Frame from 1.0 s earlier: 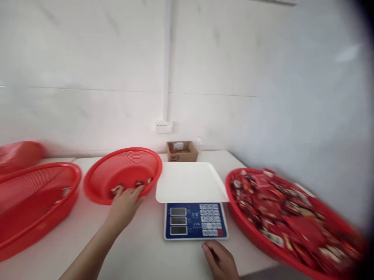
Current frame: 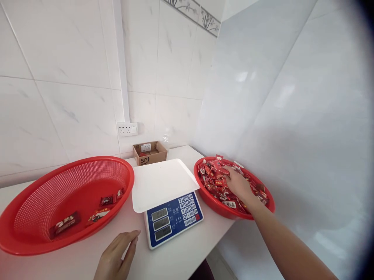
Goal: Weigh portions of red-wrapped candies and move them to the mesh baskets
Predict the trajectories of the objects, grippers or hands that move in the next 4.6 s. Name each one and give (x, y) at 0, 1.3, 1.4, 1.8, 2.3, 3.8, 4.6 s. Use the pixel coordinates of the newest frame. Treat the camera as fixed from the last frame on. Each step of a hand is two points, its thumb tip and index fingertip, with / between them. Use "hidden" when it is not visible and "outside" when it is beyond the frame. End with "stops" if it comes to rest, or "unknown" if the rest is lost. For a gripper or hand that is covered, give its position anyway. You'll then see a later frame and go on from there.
small orange-red candy packet: hidden hidden hidden hidden hidden (177, 171) (162, 177)
right hand: (225, 175)/(222, 167) (219, 185)/(214, 181) (220, 181)/(215, 180) (220, 189)/(213, 186) (218, 180)/(218, 183) (176, 173)/(175, 172) (161, 190)/(158, 180)

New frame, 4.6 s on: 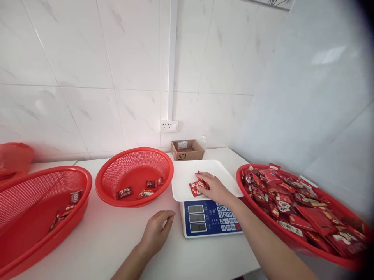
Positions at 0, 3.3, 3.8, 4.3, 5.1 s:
small orange-red candy packet: (200, 173) hidden hidden (232, 269) (236, 268)
left hand: (170, 218)/(176, 216) (208, 197)/(206, 200) (221, 188)/(214, 178) (221, 190)/(216, 180) (250, 278)/(247, 267)

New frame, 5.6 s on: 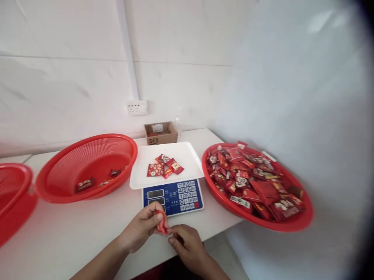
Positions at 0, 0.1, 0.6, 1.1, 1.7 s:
small orange-red candy packet: (162, 223) (155, 224) (146, 227) (159, 226) (159, 230)
left hand: (166, 215)/(162, 220) (161, 211)/(157, 219) (151, 212)/(152, 221) (158, 231)/(169, 222) (160, 236)/(170, 224)
right hand: (169, 237)/(166, 235) (170, 236)/(168, 234) (241, 179)/(240, 172) (242, 168)/(241, 166) (229, 157)/(228, 159)

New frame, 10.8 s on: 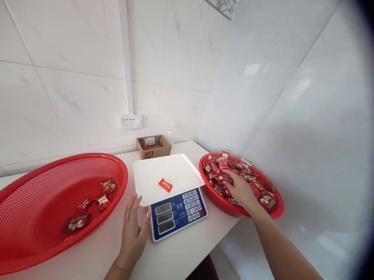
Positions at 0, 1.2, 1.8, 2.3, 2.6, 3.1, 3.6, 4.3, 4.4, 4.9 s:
dark red candy packet: (226, 179) (171, 179) stops
red candy packet with white patch: hidden hidden hidden hidden (232, 169) (178, 171) (179, 182) stops
small red candy packet: hidden hidden hidden hidden hidden (183, 170) (183, 169) (157, 173) stops
right hand: (225, 180)/(221, 170) (241, 190)/(239, 182) (238, 182)/(232, 172) (228, 180)/(224, 179) (233, 169)/(232, 167) (181, 173)/(178, 171) (184, 172)/(177, 168) (192, 173)/(189, 163) (205, 177)/(202, 166) (216, 183)/(212, 179)

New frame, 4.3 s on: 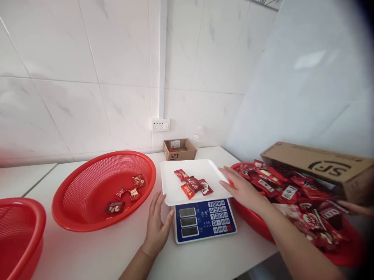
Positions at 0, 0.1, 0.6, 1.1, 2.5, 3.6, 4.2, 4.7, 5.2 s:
small red mesh basket: (105, 191) (105, 191) (105, 191) (105, 191) (105, 191) (105, 191) (105, 191) (105, 181) hidden
bright red candy packet with pale edge: hidden hidden hidden hidden (212, 167) (234, 196) (234, 198) stops
left hand: (169, 209)/(166, 195) (169, 210)/(166, 195) (170, 210)/(166, 196) (171, 210)/(168, 197) (199, 180)/(192, 165) (182, 187)/(176, 171) (163, 196)/(161, 176) (133, 199)/(134, 184) unknown
right hand: (221, 181)/(218, 170) (236, 187)/(232, 175) (250, 197)/(245, 191) (246, 175)/(245, 172) (210, 168)/(205, 163) (233, 185)/(227, 181) (232, 185)/(226, 182) stops

